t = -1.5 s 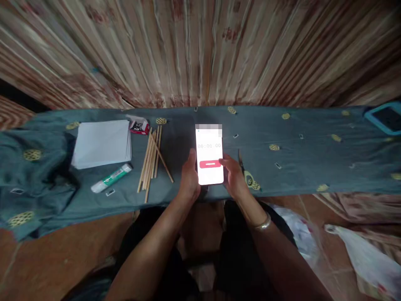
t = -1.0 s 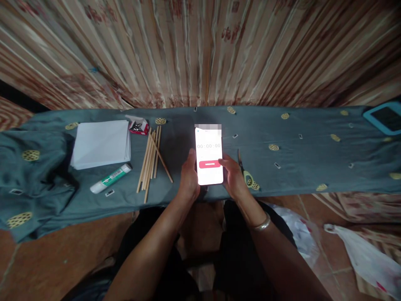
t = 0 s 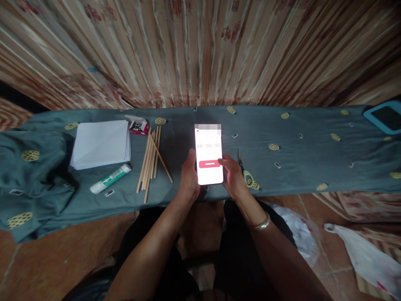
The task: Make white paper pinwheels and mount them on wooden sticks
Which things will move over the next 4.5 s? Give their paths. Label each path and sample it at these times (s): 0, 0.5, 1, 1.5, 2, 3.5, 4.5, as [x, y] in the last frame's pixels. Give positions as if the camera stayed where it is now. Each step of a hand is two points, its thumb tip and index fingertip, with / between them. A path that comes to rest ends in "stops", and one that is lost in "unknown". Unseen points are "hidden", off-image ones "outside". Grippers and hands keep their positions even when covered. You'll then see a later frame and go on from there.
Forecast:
left hand: [192, 147]/[206, 151] [191, 146]/[206, 145] [190, 145]/[204, 144] [190, 147]/[204, 146] [189, 147]/[202, 147] [187, 146]/[200, 144] [199, 146]/[212, 148]
right hand: [217, 160]/[211, 155] [208, 163]/[219, 144] [198, 172]/[222, 147] [196, 174]/[217, 148] [196, 175]/[215, 148] [197, 174]/[216, 148] [203, 173]/[228, 145]

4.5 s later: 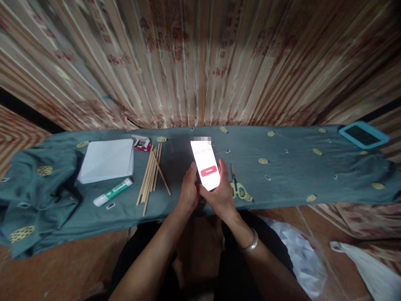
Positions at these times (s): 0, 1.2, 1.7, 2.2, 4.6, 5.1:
black smartphone: [206, 165] hidden [329, 160] [324, 165] stops
white square paper sheet: [107, 160] [107, 160] [107, 160] [107, 160] [97, 164] [133, 115]
left hand: [195, 161]/[207, 162] [195, 163]/[200, 163] [196, 165]/[200, 165] [207, 176]/[207, 172] [205, 195]/[202, 197] [187, 184]/[187, 178]

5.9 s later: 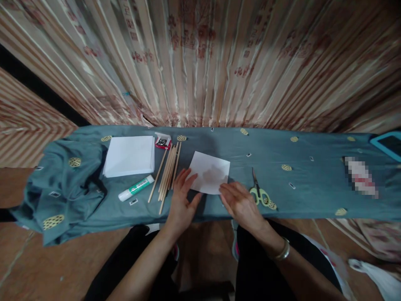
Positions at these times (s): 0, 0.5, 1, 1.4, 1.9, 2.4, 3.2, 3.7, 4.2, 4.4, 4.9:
white square paper sheet: [209, 173] [211, 177] [211, 177] [212, 177] [215, 177] [213, 173] [213, 175] [211, 175] [212, 176] [212, 176] [221, 177]
left hand: [200, 192]/[199, 176] [208, 201]/[215, 197] [209, 200]/[213, 199] [210, 198]/[214, 197] [207, 195]/[210, 192] [197, 180]/[198, 179] [199, 186]/[195, 170] [190, 194]/[190, 175] [187, 195]/[188, 177] [188, 195]/[188, 177] [204, 198]/[214, 187]
right hand: [221, 194]/[217, 191] [218, 204]/[215, 199] [222, 202]/[217, 197] [223, 199]/[220, 194] [231, 192]/[226, 191] [233, 186]/[230, 171] [207, 207]/[203, 187] [226, 193]/[232, 175] [226, 191]/[233, 174] [228, 187]/[236, 173] [224, 190]/[217, 174]

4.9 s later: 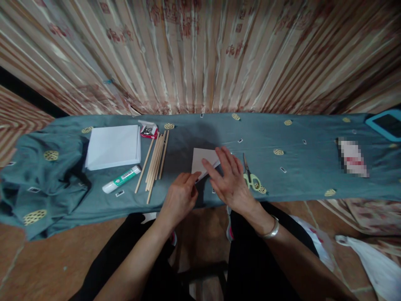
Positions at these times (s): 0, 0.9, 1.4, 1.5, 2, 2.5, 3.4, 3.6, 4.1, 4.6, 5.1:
white square paper sheet: [206, 163] [209, 173] [204, 169] [203, 169] [201, 167] [202, 166] [201, 166] [201, 165] [202, 166] stops
left hand: [191, 187]/[202, 174] [189, 178]/[196, 180] [191, 181]/[193, 181] [189, 178]/[191, 177] [202, 187]/[209, 174] [209, 189]/[210, 171] [211, 188]/[208, 171] [211, 188]/[208, 171] [212, 189]/[208, 172] [189, 195]/[188, 178] [188, 194]/[185, 178]
right hand: [212, 177]/[203, 161] [222, 188]/[215, 188] [219, 173]/[217, 174] [217, 169]/[215, 170] [216, 166]/[214, 162] [216, 164]/[215, 160] [216, 164]/[216, 159] [216, 164]/[216, 158] [209, 172]/[212, 160] [236, 171]/[238, 156] [223, 178]/[211, 166]

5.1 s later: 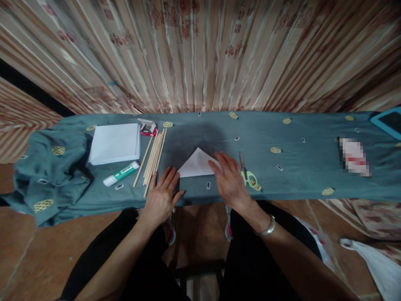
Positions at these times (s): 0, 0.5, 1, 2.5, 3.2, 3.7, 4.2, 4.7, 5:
white square paper sheet: [199, 165] [198, 166] [198, 166] [198, 176] [190, 146] [171, 134] [158, 133] [172, 135] [175, 136]
green-handled scissors: [245, 172] [245, 172] [245, 172] [248, 171] [247, 171] [225, 156] [217, 170] [210, 177] [210, 176]
left hand: [184, 189]/[182, 173] [174, 191]/[174, 179] [184, 179]/[181, 157] [186, 174]/[185, 171] [184, 154]/[179, 147] [166, 143]/[162, 141] [154, 144]/[148, 143] [165, 147]/[161, 144] [167, 148]/[164, 145]
right hand: [217, 174]/[206, 163] [221, 182]/[221, 174] [212, 168]/[213, 152] [246, 177]/[249, 171] [249, 176]/[251, 174] [225, 160]/[222, 158] [216, 175]/[208, 168] [210, 189]/[199, 178] [211, 188]/[200, 178]

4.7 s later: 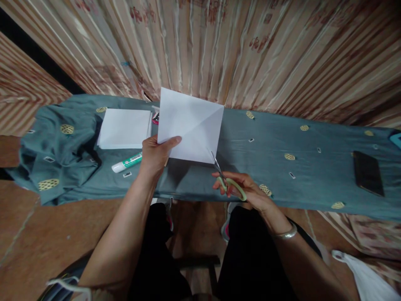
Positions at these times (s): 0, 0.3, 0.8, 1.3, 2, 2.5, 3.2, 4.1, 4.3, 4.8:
white square paper sheet: [190, 128] [193, 129] [194, 130] [195, 130] [195, 130] [195, 130] [194, 130] [195, 131] [199, 134] [200, 135]
left hand: [182, 139]/[177, 136] [184, 140]/[180, 137] [185, 141]/[181, 137] [185, 141]/[181, 137] [186, 141]/[182, 137] [186, 142]/[182, 137] [185, 141]/[181, 138] [186, 142]/[182, 139] [190, 145]/[186, 141] [191, 145]/[187, 141]

